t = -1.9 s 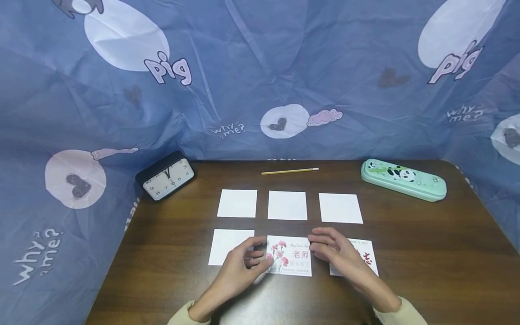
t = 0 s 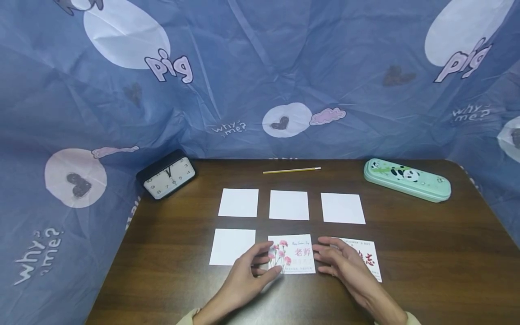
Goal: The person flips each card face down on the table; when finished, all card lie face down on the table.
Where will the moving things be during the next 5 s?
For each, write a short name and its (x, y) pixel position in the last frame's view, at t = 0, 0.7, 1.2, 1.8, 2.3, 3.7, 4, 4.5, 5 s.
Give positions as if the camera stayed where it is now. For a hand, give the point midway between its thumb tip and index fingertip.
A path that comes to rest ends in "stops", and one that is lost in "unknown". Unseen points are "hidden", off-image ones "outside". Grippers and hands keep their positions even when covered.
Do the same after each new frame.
greeting card with pink flowers and white back: (291, 254) (287, 252) (284, 248) (287, 242) (287, 243) (292, 249) stops
left hand: (274, 250) (281, 249) (286, 245) (281, 240) (270, 238) (271, 244) (271, 245) (273, 245) (289, 244)
right hand: (314, 239) (304, 235) (289, 240) (288, 235) (302, 236) (311, 238) (311, 238) (314, 240) (334, 238)

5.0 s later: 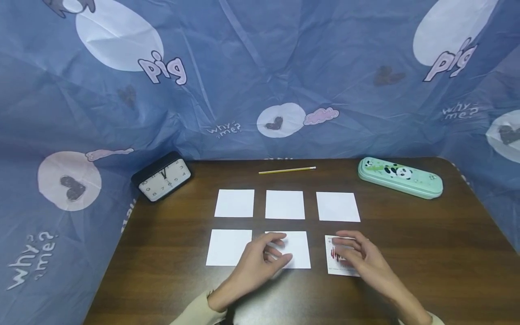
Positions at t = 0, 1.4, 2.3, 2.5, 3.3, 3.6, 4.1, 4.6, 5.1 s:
greeting card with red calligraphy and white back: (350, 257) (350, 257) (346, 255) (347, 256) (346, 251) (345, 249) stops
left hand: (285, 243) (328, 254) (329, 254) (329, 254) (337, 250) (338, 244) (335, 241) (322, 234) (319, 240)
right hand: (329, 236) (366, 250) (365, 249) (366, 250) (354, 239) (344, 240) (341, 238) (351, 236) (356, 236)

